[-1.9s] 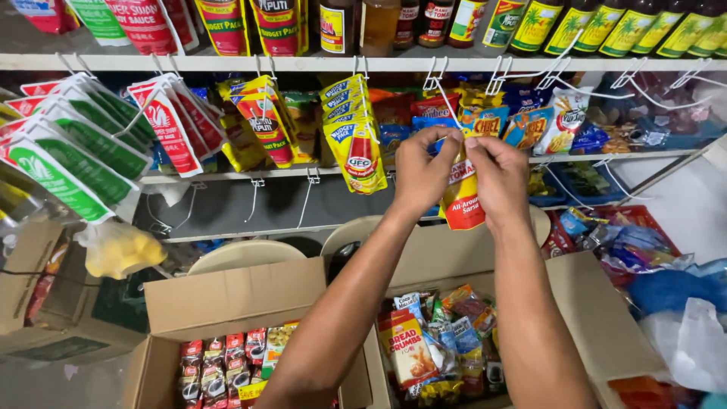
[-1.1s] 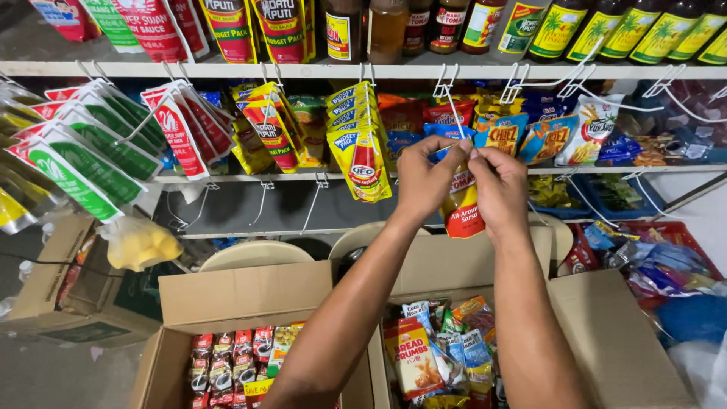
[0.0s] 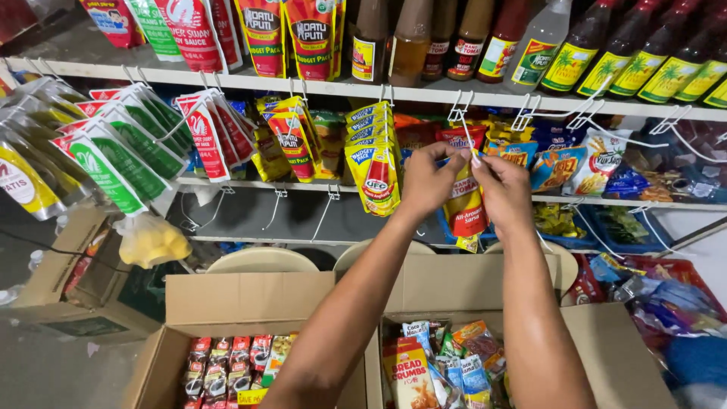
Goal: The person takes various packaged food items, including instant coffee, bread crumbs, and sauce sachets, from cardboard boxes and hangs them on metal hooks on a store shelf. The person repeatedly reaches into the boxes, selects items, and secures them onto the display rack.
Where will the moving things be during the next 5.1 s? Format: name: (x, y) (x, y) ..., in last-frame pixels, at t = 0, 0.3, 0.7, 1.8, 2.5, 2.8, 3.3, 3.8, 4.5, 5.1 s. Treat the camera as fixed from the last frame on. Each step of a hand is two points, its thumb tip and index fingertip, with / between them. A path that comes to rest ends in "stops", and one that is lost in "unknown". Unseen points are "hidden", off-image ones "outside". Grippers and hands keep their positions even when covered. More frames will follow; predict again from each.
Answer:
Mang Tomas sauce pouch: (465, 200) (463, 210) (463, 231) (509, 38) (485, 41) (481, 36) (465, 47) stops
left hand: (466, 157)/(458, 160) (463, 167)/(460, 166) (471, 192)/(468, 190) (471, 92)/(474, 64) (480, 104)/(469, 87) (489, 107)/(467, 78) (485, 97)/(468, 78) (414, 306)/(422, 263) (196, 229)/(188, 208) (324, 147)/(324, 132)
right hand: (472, 166)/(466, 170) (474, 175)/(469, 179) (482, 211)/(477, 211) (518, 37)/(527, 33) (487, 58)/(494, 49) (482, 59)/(488, 52) (499, 92)/(505, 82) (422, 239)/(362, 239) (241, 224)/(232, 213) (405, 155)/(406, 151)

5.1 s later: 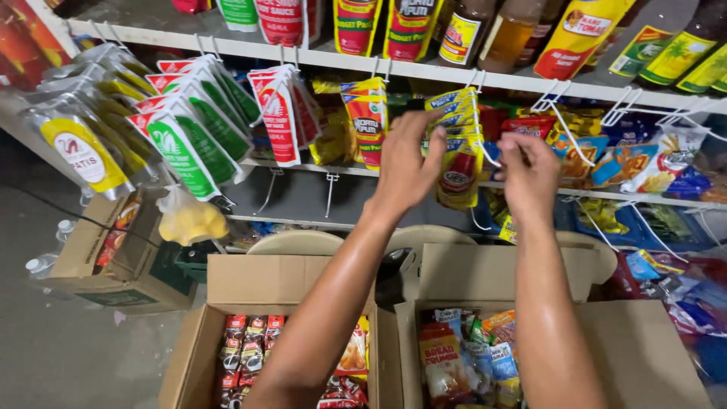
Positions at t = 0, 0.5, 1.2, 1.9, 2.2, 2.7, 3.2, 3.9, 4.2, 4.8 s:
bunch of yellow UFC ketchup sachets with wire hook: (458, 148) (448, 148) (452, 150) (471, 171) (517, 206) (656, 251) (684, 238) (603, 175) (588, 160) (573, 163)
left hand: (440, 131)/(438, 114) (473, 69)/(458, 82) (476, 60)/(462, 75) (507, 59)/(493, 70) (567, 84)/(543, 93) outside/(679, 147) (722, 154)/(726, 154) (604, 112)/(605, 110) (585, 101)/(590, 98) (571, 105)/(570, 105)
right hand: (506, 142)/(504, 137) (484, 82)/(481, 75) (481, 74)/(483, 68) (512, 75)/(510, 76) (567, 103)/(559, 107) (696, 158)/(678, 153) outside/(708, 157) (633, 105)/(621, 103) (623, 91)/(610, 91) (604, 95)/(596, 102)

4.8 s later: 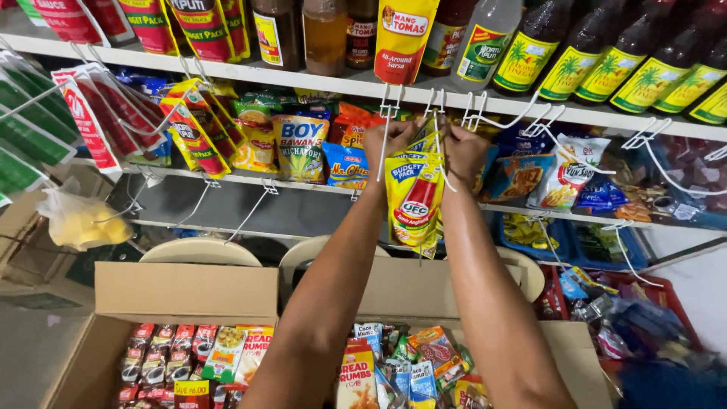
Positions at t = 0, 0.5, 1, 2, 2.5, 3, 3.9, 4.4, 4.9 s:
Mang Tomas sauce pouch: (403, 32) (403, 32) (403, 32) (403, 32) (397, 34) (383, 29) (369, 49) stops
white wire hook: (387, 120) (384, 115) (381, 119) (304, 120) (313, 112) stops
left hand: (415, 128)/(417, 128) (386, 122)/(379, 121) (374, 122)/(369, 127) (303, 122)/(298, 121) (375, 115)/(377, 82) (381, 86)/(368, 39) (439, 43)/(441, 26) (456, 30)/outside (451, 27)/outside
right hand: (441, 119)/(444, 125) (454, 155)/(450, 155) (381, 142)/(393, 130) (334, 128)/(335, 118) (395, 67)/(411, 58) (387, 65)/(396, 57) outside outside outside

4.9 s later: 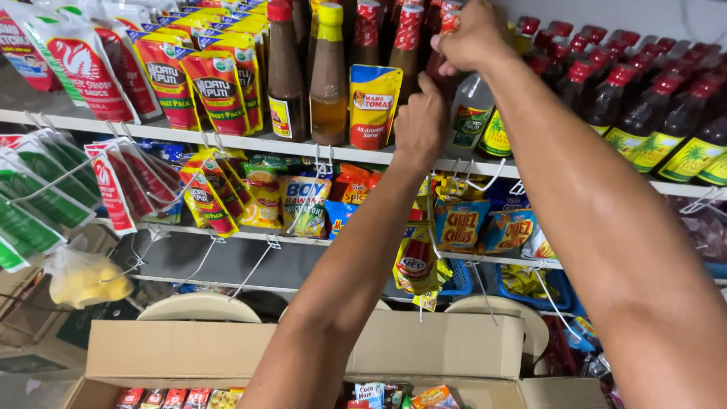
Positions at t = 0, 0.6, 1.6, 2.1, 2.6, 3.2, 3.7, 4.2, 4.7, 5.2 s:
bunch of yellow UFC ketchup sachets with wire hook: (417, 250) (417, 250) (417, 250) (417, 250) (417, 250) (399, 232) (402, 229) stops
left hand: (439, 99)/(420, 74) (442, 94)/(427, 85) (419, 92)/(416, 82) (416, 354)/(435, 263) (360, 238)/(362, 227) (386, 205)/(382, 203) (394, 203)/(392, 201) (388, 216)/(384, 215) (390, 218)/(387, 213) (388, 234)/(380, 215)
right hand: (437, 37)/(451, 35) (444, 14)/(455, 18) unknown

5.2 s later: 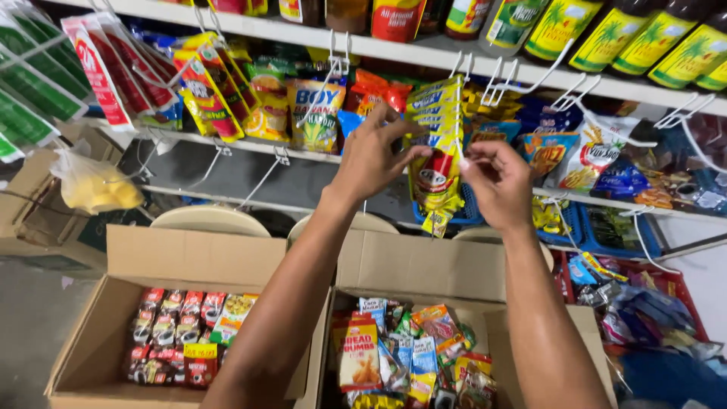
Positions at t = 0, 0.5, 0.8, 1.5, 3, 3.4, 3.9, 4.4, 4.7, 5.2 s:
red and yellow bread crumbs packet: (257, 322) (257, 322) (257, 322) (257, 322) (260, 303) (251, 298) (165, 296) (162, 309) (161, 319) (161, 319)
green, white and orange seasoning mix packet: (233, 317) (233, 317) (233, 317) (233, 317) (228, 301) (235, 295) (165, 299) (145, 327) (140, 335) (140, 335)
single yellow UFC ketchup sachet: hidden hidden hidden hidden hidden hidden (180, 288) (180, 288) (195, 288) (206, 291)
left hand: (428, 153)/(421, 131) (389, 202)/(379, 177) (319, 286)/(324, 256) (154, 307)/(184, 283) (229, 319)/(222, 303) (228, 306)/(215, 292) (142, 304)/(146, 288) (159, 314)/(153, 310) (196, 305)/(201, 301) (221, 308)/(227, 312)
right hand: (464, 162)/(469, 152) (429, 221)/(439, 218) (323, 252)/(288, 246) (215, 299)/(222, 297) (240, 320)/(258, 318) (235, 316)/(252, 306) (146, 311)/(160, 303) (156, 326)/(159, 324) (227, 310)/(235, 305) (220, 304)/(228, 301)

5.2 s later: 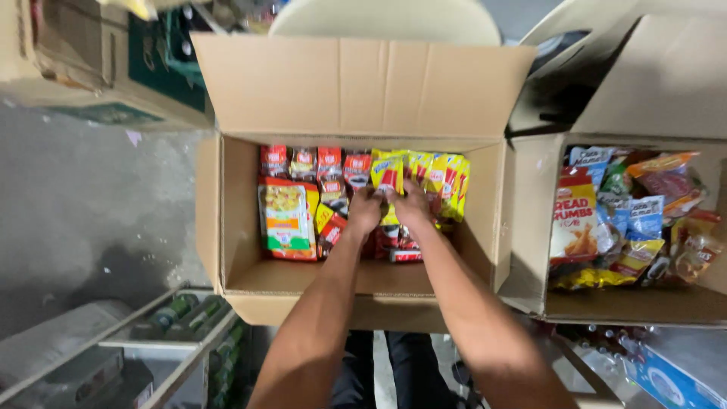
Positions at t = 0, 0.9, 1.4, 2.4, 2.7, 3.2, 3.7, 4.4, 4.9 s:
single yellow UFC ketchup sachet: (389, 182) outside hidden outside hidden hidden outside outside outside
left hand: (382, 192)/(385, 196) outside/(661, 400) unknown
right hand: (389, 191)/(393, 184) outside/(634, 387) unknown

